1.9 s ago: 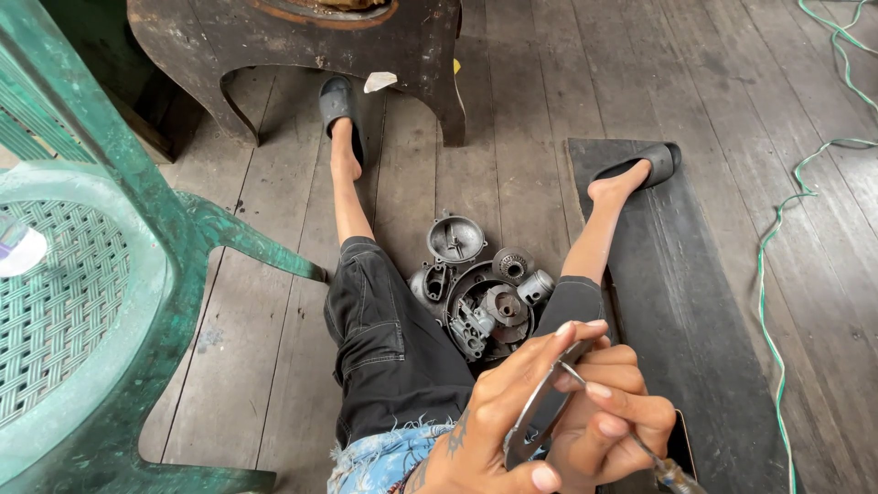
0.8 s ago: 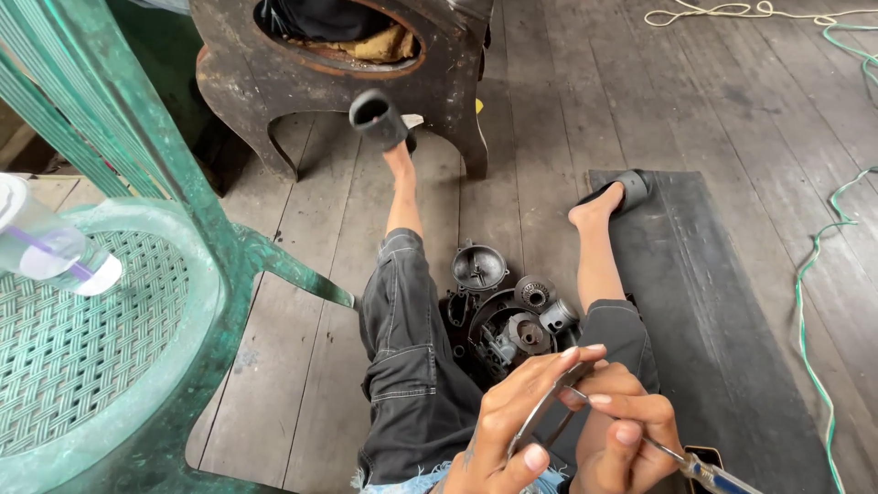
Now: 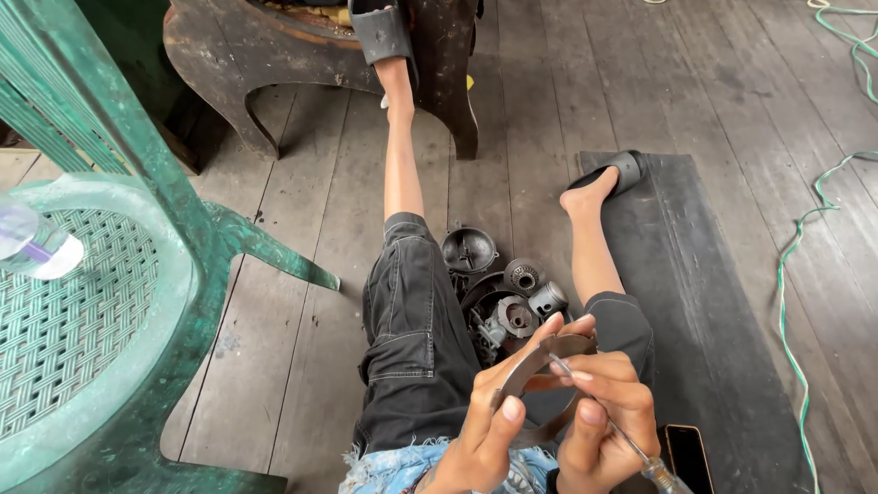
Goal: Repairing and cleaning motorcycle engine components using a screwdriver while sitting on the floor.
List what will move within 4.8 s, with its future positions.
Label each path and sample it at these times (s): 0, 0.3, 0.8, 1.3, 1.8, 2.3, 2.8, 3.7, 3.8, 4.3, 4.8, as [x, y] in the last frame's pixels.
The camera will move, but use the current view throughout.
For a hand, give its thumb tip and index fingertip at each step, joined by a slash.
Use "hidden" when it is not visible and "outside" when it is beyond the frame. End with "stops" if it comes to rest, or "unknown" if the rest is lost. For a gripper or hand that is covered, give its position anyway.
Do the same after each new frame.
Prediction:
flat metal clutch plate ring: [543, 387] [539, 388] [532, 392] [521, 395] [536, 399] [523, 398] [516, 399] [525, 389] stops
blue-handled screwdriver: [637, 450] [635, 455] [605, 458] [606, 463] [634, 460] [625, 457] [617, 456] [642, 439] stops
left hand: [525, 400]/[564, 321] [519, 406]/[559, 323] [507, 409]/[557, 326] [490, 410]/[544, 327] [531, 422]/[546, 350] [512, 418]/[539, 339] [487, 413]/[535, 333] [505, 410]/[540, 338] [506, 412]/[546, 332] [504, 403]/[547, 324] [505, 403]/[547, 324]
right hand: [586, 395]/[579, 381] [580, 399]/[574, 388] [551, 404]/[555, 392] [553, 415]/[546, 402] [584, 424]/[574, 410] [574, 417]/[564, 406] [565, 415]/[553, 404] [577, 392]/[568, 384] [573, 392]/[564, 380] [570, 382]/[558, 373] [572, 383]/[559, 374]

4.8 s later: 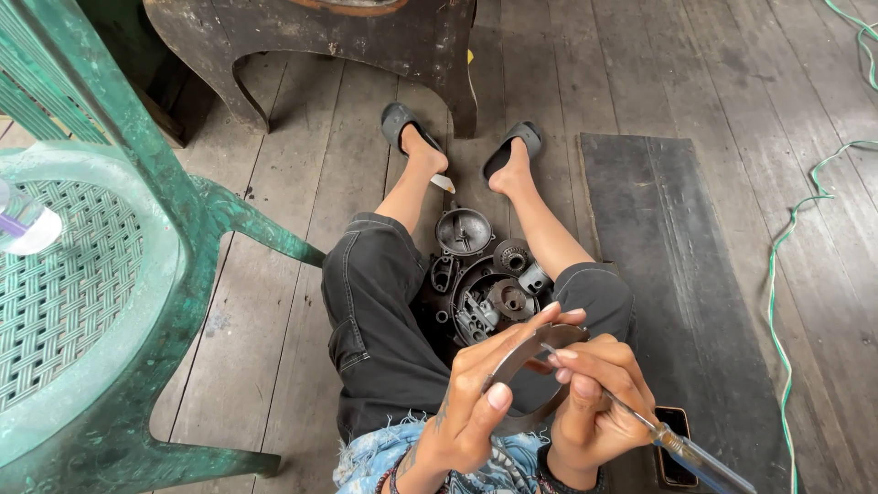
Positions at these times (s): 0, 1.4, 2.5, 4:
blue-handled screwdriver: [648, 424] [593, 430] [612, 427] [644, 443]
left hand: [512, 392]/[557, 311] [500, 387]/[549, 307] [498, 383]/[546, 305] [527, 410]/[569, 333]
right hand: [577, 370]/[564, 361] [556, 385]/[561, 369] [578, 383]/[562, 375] [614, 384]/[587, 395]

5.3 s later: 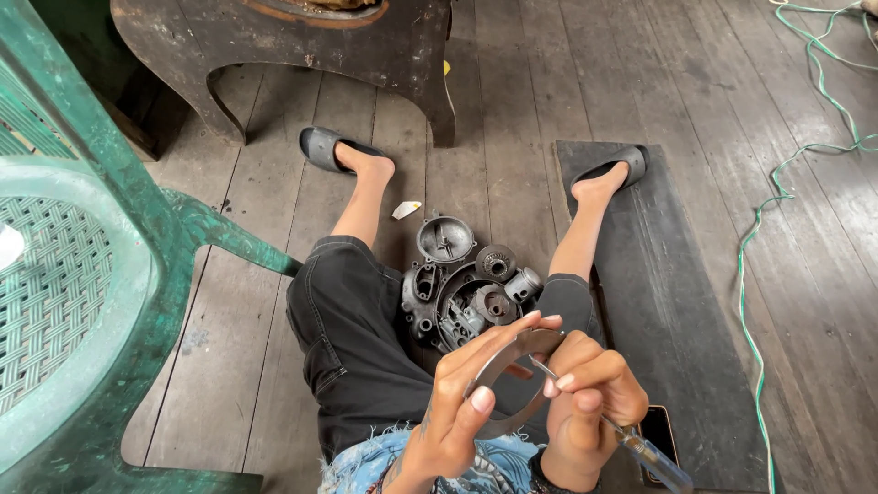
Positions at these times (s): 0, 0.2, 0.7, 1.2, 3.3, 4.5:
flat metal clutch plate ring: [512, 380] [510, 374] [534, 373] [552, 341] [516, 320] [414, 354]
blue-handled screwdriver: [613, 427] [590, 422] [629, 364] [624, 329] [618, 319] [508, 413]
left hand: [493, 393]/[538, 318] [490, 389]/[533, 310] [512, 376]/[560, 328] [531, 368]/[525, 368] [522, 368]/[501, 300] [367, 382]/[428, 284]
right hand: [584, 390]/[566, 391] [541, 397]/[549, 375] [589, 328]/[552, 313] [610, 319]/[571, 340] [592, 312]/[554, 308] [469, 368]/[480, 369]

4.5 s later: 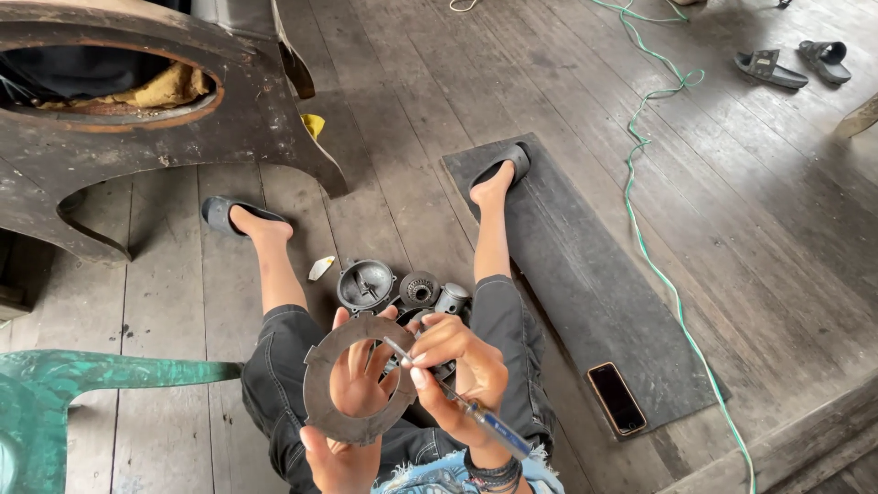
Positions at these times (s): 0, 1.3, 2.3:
flat metal clutch plate ring: [361, 379] [403, 387] [409, 395]
blue-handled screwdriver: [458, 398] [489, 398] [512, 406]
left hand: [320, 418]/[358, 313] [359, 420]/[422, 324] [372, 432]/[436, 335]
right hand: [414, 371]/[422, 368] [456, 378]/[451, 369] [466, 380]/[468, 384]

